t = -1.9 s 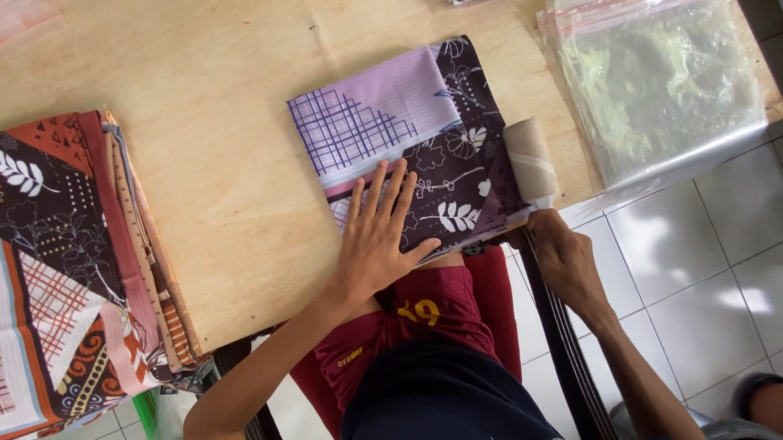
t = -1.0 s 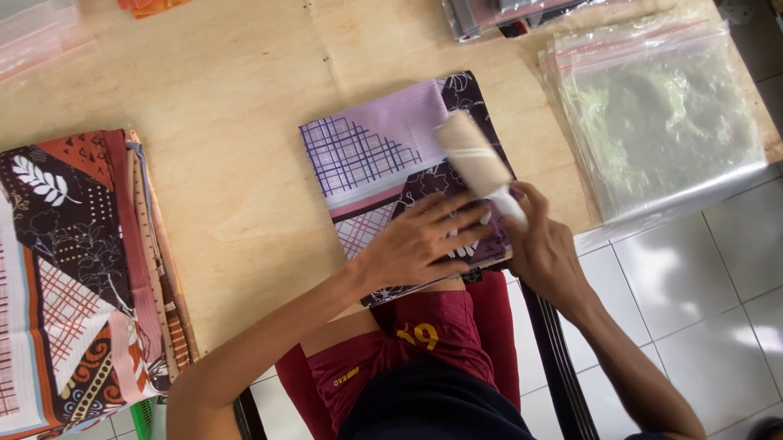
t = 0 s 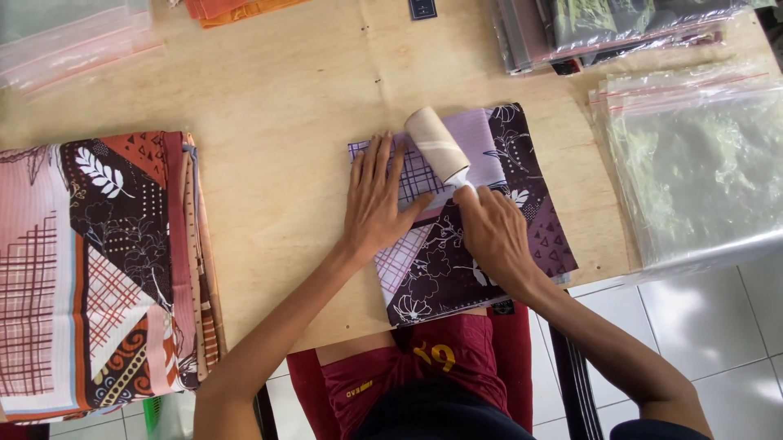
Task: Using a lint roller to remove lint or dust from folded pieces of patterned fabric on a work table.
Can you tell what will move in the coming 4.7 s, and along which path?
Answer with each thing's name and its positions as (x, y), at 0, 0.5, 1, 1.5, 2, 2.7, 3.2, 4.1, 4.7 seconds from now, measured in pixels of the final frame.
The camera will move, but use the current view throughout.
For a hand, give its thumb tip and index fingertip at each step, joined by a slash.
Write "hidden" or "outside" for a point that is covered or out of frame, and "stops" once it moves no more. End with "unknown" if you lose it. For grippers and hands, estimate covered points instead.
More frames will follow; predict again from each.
lint roller with white handle: (443, 153) (506, 115) (392, 139) (384, 177) (374, 134) (398, 259) (420, 207) (484, 277) (552, 237)
left hand: (434, 198)/(404, 145) (449, 226)/(448, 179) (474, 331)/(506, 287) (473, 333)/(505, 286) (464, 333)/(499, 286) (413, 172)/(419, 160) (414, 172)/(419, 160) (439, 243)/(436, 208) (474, 279)/(446, 217)
right hand: (468, 204)/(462, 198) (525, 173)/(529, 148) (437, 136)/(425, 125) (427, 174)/(414, 158) (421, 136)/(408, 119) (454, 254)/(433, 247) (469, 212)/(453, 196) (506, 347)/(505, 334) (559, 299)/(540, 293)

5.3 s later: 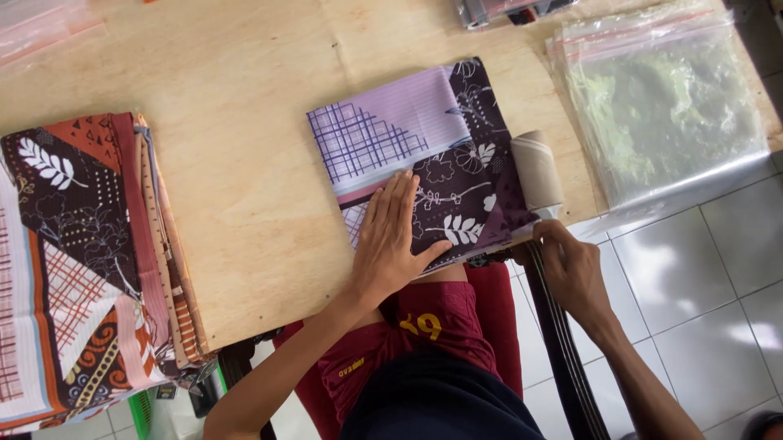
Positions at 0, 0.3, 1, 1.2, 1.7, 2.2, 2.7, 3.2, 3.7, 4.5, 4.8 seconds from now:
lint roller with white handle: (538, 181) (516, 196) (534, 187) (523, 142) (484, 91) (484, 79) (369, 173) (344, 88) (338, 123) (360, 143) (363, 189)
left hand: (452, 247)/(416, 177) (453, 245)/(420, 183) (452, 243)/(423, 186) (486, 259)/(491, 211) (502, 271)/(516, 226) (500, 273)/(515, 227) (460, 310)/(487, 251) (460, 313)/(491, 255) (426, 305)/(448, 250) (342, 101)/(344, 123) (367, 132)/(370, 123)
right hand: (549, 240)/(533, 239) (533, 251)/(517, 250) (550, 245)/(532, 238) (534, 204)/(543, 178) (500, 138)/(503, 123) (498, 126)/(505, 119) (417, 175)/(409, 163) (390, 90)/(377, 73) (377, 119)/(365, 103) (392, 141)/(385, 124) (412, 184)/(396, 170)

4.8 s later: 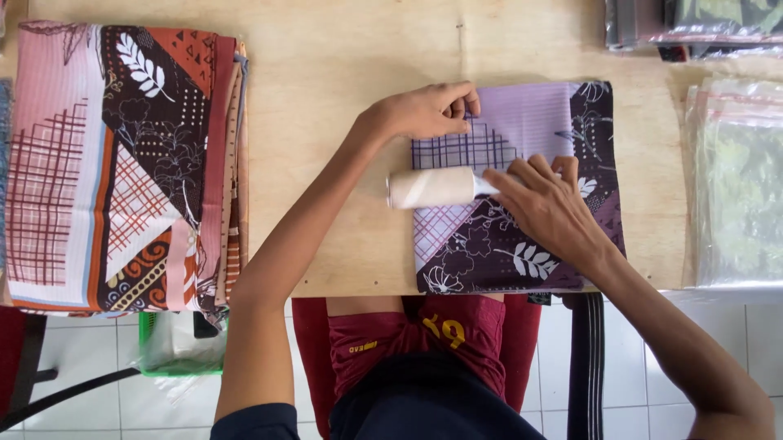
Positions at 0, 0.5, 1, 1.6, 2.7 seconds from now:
lint roller with white handle: (443, 186) (454, 309) (474, 204) (512, 199) (508, 202)
left hand: (467, 128)/(472, 119) (453, 145)/(471, 119) stops
right hand: (496, 196)/(485, 177) (539, 299)/(501, 286) (524, 224)/(517, 208) (560, 227)/(556, 206) (561, 234)/(553, 212)

